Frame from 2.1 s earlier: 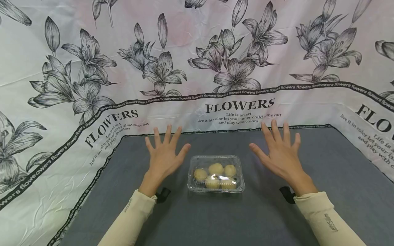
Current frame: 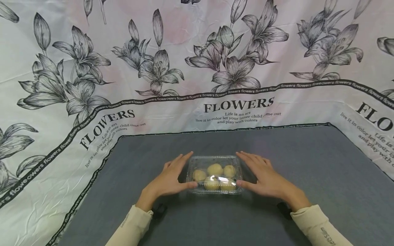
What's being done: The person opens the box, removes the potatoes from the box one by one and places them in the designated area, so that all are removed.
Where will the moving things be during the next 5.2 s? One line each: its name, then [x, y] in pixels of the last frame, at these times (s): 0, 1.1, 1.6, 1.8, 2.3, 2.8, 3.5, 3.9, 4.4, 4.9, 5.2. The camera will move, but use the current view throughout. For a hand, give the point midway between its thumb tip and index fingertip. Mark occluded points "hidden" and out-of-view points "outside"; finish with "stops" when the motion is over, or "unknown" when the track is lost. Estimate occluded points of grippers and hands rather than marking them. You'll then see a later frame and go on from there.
clear plastic clamshell box: [215, 175] [215, 175] [215, 174] [215, 173] [215, 169] [215, 166] stops
left hand: [199, 167] [198, 175] unknown
right hand: [238, 166] [235, 176] [235, 173] [236, 171] [236, 168] [235, 165] [234, 162] stops

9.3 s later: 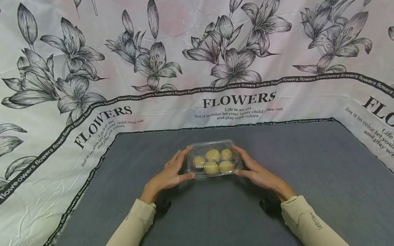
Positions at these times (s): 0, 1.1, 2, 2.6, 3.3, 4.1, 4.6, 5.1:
right hand: [235, 158] [236, 158] [237, 158] [236, 157] [236, 159] [238, 171] [239, 175] [239, 175]

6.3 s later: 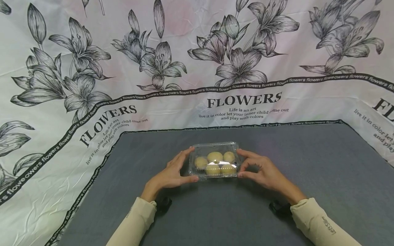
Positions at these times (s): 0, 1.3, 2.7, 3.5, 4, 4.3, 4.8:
right hand: [242, 175] [244, 171] [241, 154] [240, 142] [240, 136] stops

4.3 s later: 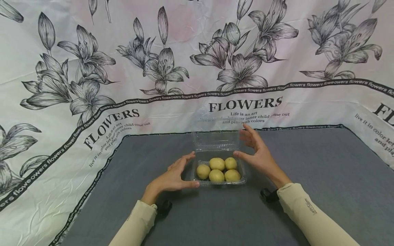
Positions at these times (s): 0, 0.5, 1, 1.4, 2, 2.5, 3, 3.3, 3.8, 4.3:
right hand: [241, 138] [239, 138] [237, 137] [237, 137] [236, 142] [240, 144] [236, 156] [235, 165] [233, 169] [233, 172]

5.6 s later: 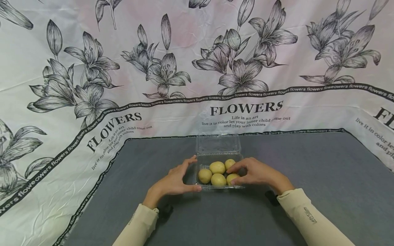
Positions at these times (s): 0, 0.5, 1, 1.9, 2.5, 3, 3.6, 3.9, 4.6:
small yellow potato: [233, 180] [233, 180] [234, 180] [234, 178] [235, 178] [236, 176] [239, 169] [244, 166] [256, 162]
right hand: [232, 178] [231, 179] [232, 179] [232, 177] [233, 175] [234, 172] [238, 167] [243, 163] [256, 159]

